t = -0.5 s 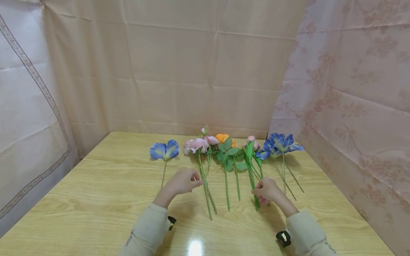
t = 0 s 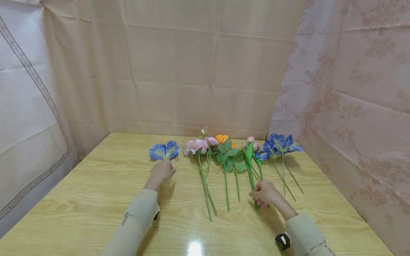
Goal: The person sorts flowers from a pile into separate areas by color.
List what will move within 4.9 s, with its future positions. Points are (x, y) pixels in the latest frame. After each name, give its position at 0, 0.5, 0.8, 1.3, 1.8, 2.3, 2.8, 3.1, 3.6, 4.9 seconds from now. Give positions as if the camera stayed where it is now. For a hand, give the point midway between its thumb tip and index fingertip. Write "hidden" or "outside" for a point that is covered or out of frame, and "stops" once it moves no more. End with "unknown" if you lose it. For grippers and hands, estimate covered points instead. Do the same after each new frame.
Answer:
blue artificial iris flower: (165, 153) (165, 153) (165, 152) (168, 144) (179, 134) (207, 133) (218, 137) (221, 139) (237, 133) (278, 137)
left hand: (175, 172) (164, 172) (163, 170) (168, 163) (182, 158) (212, 163) (225, 171) (228, 175) (229, 188) (224, 200)
right hand: (252, 196) (251, 197) (251, 197) (247, 197) (238, 193) (227, 186) (224, 188) (225, 192) (238, 183) (288, 176)

